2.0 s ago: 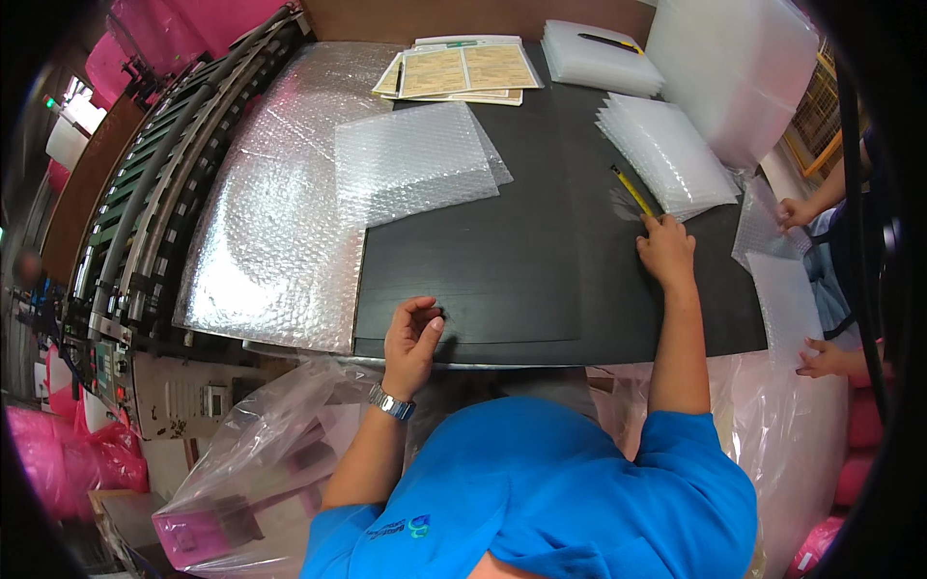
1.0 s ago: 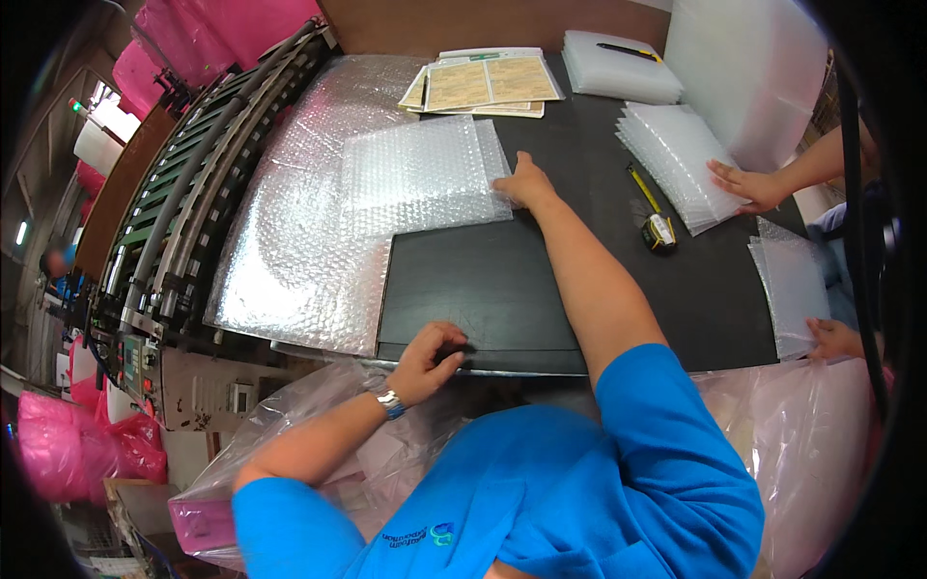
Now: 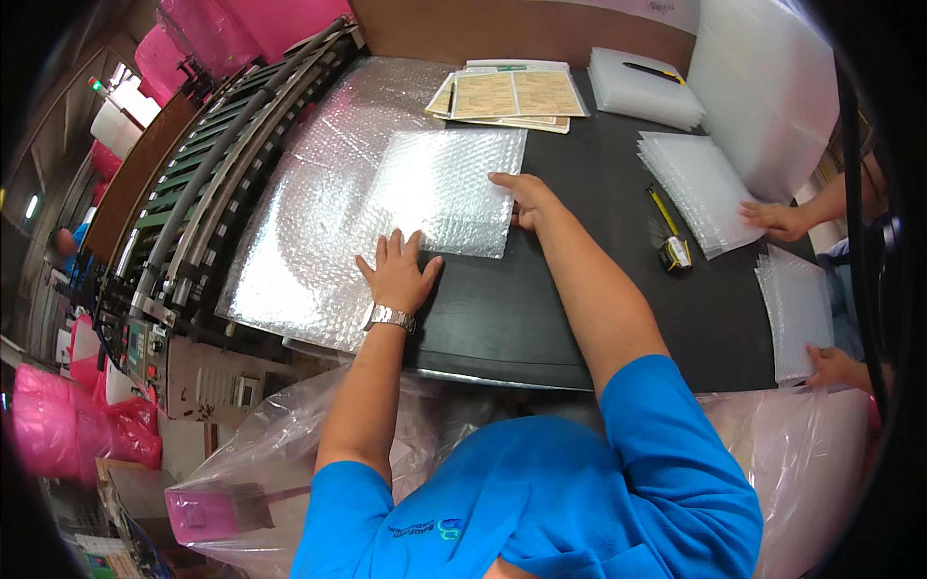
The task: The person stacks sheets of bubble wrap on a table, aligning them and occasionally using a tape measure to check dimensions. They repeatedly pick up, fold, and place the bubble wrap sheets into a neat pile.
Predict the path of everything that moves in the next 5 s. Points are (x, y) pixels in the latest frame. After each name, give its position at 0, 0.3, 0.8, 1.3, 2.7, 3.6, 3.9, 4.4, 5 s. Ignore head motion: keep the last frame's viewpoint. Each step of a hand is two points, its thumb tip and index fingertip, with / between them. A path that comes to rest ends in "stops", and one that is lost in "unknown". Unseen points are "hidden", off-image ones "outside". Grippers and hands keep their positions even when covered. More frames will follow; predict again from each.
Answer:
stack of bubble wrap sheets: (446, 193) (472, 202) (475, 195) (477, 201) (464, 202) (472, 199) (470, 199) (470, 201) (462, 198)
left hand: (437, 262)/(414, 233) (405, 256)/(386, 231) (324, 254)/(317, 243) (321, 256)/(310, 245) (435, 275)/(425, 243) (435, 275)/(430, 247) (435, 274)/(432, 244) (431, 260)/(418, 224) (448, 273)/(443, 244)
right hand: (487, 177)/(493, 179) (522, 194)/(522, 179) (532, 191)/(534, 167) (543, 176)/(549, 172) (526, 184)/(553, 164) (542, 115)/(547, 123) (567, 143)/(573, 154) (512, 188)/(533, 177) (515, 188)/(540, 173)

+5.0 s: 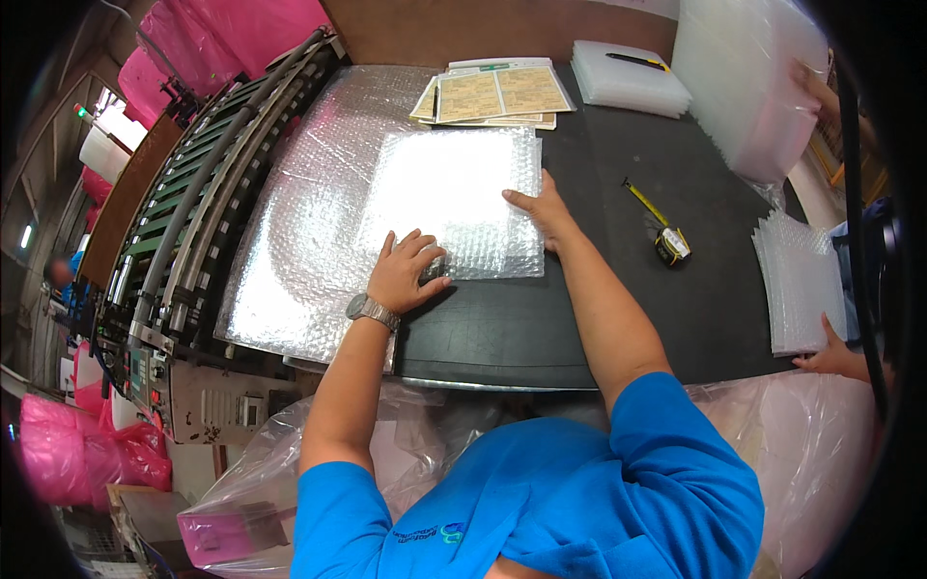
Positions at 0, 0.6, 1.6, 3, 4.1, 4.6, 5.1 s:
stack of bubble wrap sheets: (455, 203) (463, 202) (460, 203) (468, 197) (497, 207) (479, 249) (502, 261)
left hand: (446, 279)/(439, 250) (378, 232)/(369, 229) (375, 233)/(363, 230) (467, 262)/(429, 219) (429, 298)/(311, 266) (455, 300)/(404, 243) (470, 302)/(424, 261)
right hand: (508, 189)/(533, 171) (509, 190)/(530, 172) (508, 194)/(530, 172) (521, 202)/(548, 158) (582, 247)/(588, 194) (564, 229)/(545, 149) (479, 187)/(460, 145)

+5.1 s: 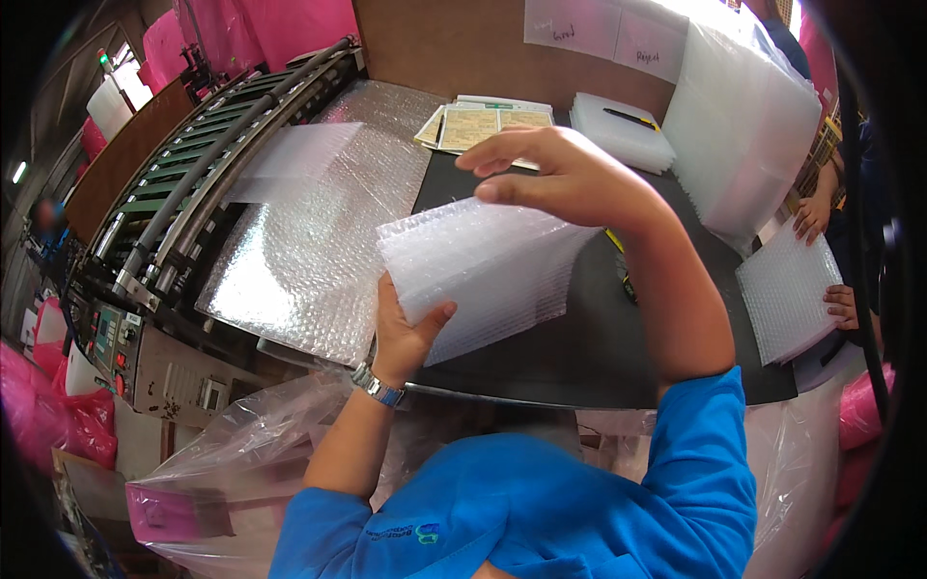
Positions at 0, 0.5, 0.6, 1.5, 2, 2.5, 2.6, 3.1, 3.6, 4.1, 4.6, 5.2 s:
stack of bubble wrap sheets: (485, 275) (484, 276) (485, 276) (472, 261) (324, 190) (433, 221) (488, 190) (672, 226) stops
stack of bubble wrap sheets: (294, 162) (294, 162) (294, 162) (294, 162) (294, 162) (294, 162) (294, 162) (294, 162) (475, 211) (470, 212) (481, 218) (479, 220)
left hand: (452, 307)/(415, 267) (458, 306)/(421, 258) (460, 306)/(423, 258) (434, 288)/(400, 252) (278, 264)/(316, 241) (358, 284)/(382, 260) (362, 293)/(389, 258) (385, 285)/(380, 271) (406, 260)/(390, 233) (413, 276)/(407, 257) (412, 280)/(411, 266) (384, 250)/(378, 240)
right hand: (486, 199)/(472, 165) (433, 196)/(460, 192) (425, 183)/(451, 180) (455, 103)/(462, 115) (580, 166)/(568, 186) (498, 247)/(507, 208) (552, 224)/(553, 195) (698, 244)/(698, 247) (550, 211)/(564, 211) (525, 232)/(531, 219) (522, 228)/(524, 215) (520, 226)/(532, 214)

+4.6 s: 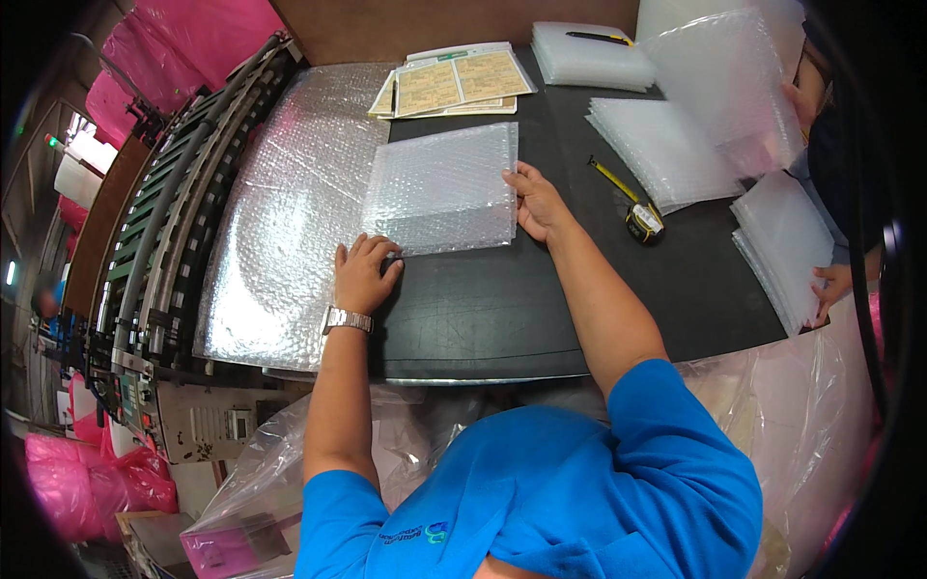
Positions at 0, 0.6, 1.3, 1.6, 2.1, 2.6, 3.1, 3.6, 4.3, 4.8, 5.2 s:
left hand: (398, 264)/(394, 250) (360, 242)/(351, 233) (353, 242)/(346, 236) (352, 237)/(315, 226) (421, 271)/(413, 246) (413, 253)/(394, 232) (335, 239)/(322, 224) (306, 251)/(297, 240) (300, 251)/(293, 245) (349, 242)/(324, 214) (393, 273)/(383, 242)
right hand: (503, 182)/(503, 166) (500, 180)/(511, 163) (500, 187)/(526, 161) (499, 190)/(523, 161) (492, 182)/(517, 162) (490, 188)/(520, 164) (490, 192)/(520, 165) (489, 192)/(520, 162) (489, 191)/(520, 162) (489, 196)/(517, 163) (485, 184)/(518, 163)

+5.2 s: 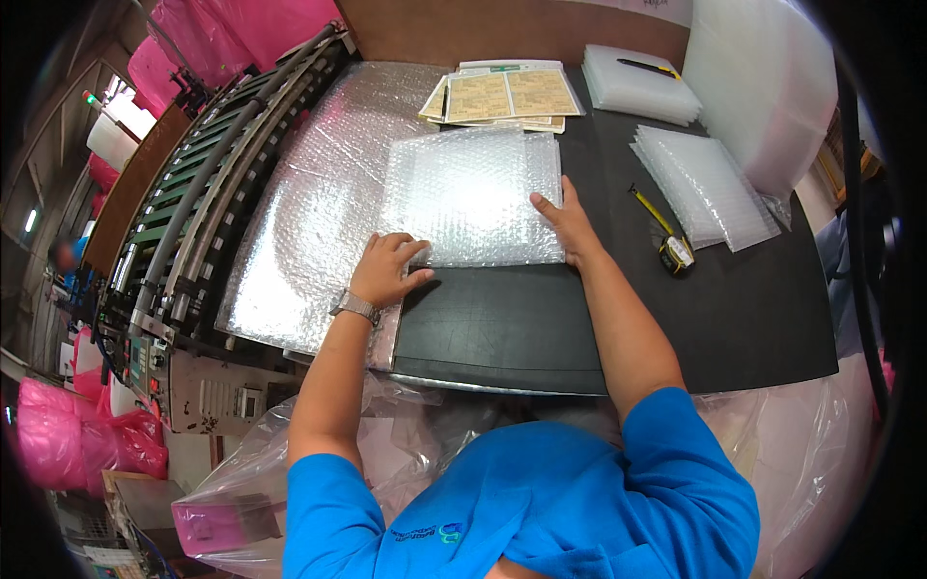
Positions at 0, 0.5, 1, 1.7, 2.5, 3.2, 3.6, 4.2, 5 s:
stack of bubble wrap sheets: (474, 198) (480, 198) (481, 198) (481, 199) (474, 198) (470, 197) (496, 212) (490, 232) (492, 240)
left hand: (429, 274)/(423, 242) (424, 263)/(416, 236) (363, 226)/(353, 217) (359, 227)/(348, 217) (398, 227)/(376, 198) (408, 265)/(381, 229) (439, 276)/(405, 243) (456, 282)/(420, 241) (458, 287)/(425, 253)
right hand: (530, 199)/(562, 182) (534, 212)/(559, 183) (536, 209)/(561, 181) (538, 209)/(561, 181) (537, 210)/(558, 179) (568, 252)/(569, 186) (572, 258)/(577, 201) (544, 208)/(510, 113) (454, 109)/(476, 114)

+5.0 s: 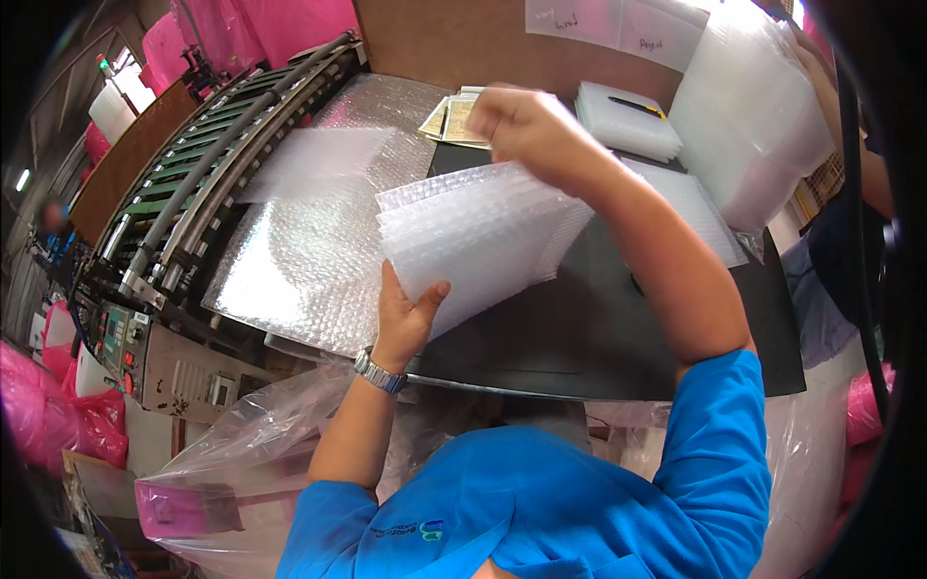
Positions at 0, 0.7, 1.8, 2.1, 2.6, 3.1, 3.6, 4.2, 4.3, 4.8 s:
stack of bubble wrap sheets: (478, 246) (472, 244) (459, 228) (458, 239) (682, 135) (674, 205) (668, 197) stops
thin stack of bubble wrap sheets: (311, 164) (311, 164) (311, 164) (311, 164) (311, 164) (311, 164) (456, 191) (455, 204) (457, 201) (462, 198)
left hand: (447, 283)/(418, 251) (445, 283)/(413, 244) (414, 271)/(382, 237) (398, 270)/(385, 248) (376, 266)/(380, 256) (393, 262)/(387, 249) (400, 255)/(387, 224) (377, 249)/(378, 212) (370, 242)/(368, 209) (355, 237)/(351, 221)
right hand: (467, 123)/(482, 130) (417, 141)/(433, 135) (610, 89)/(606, 109) (554, 263)/(544, 242) (718, 207)/(720, 202) (708, 189)/(712, 184) (498, 184)/(520, 180) (506, 226)/(516, 203) (509, 226)/(520, 203) (515, 216)/(515, 203)

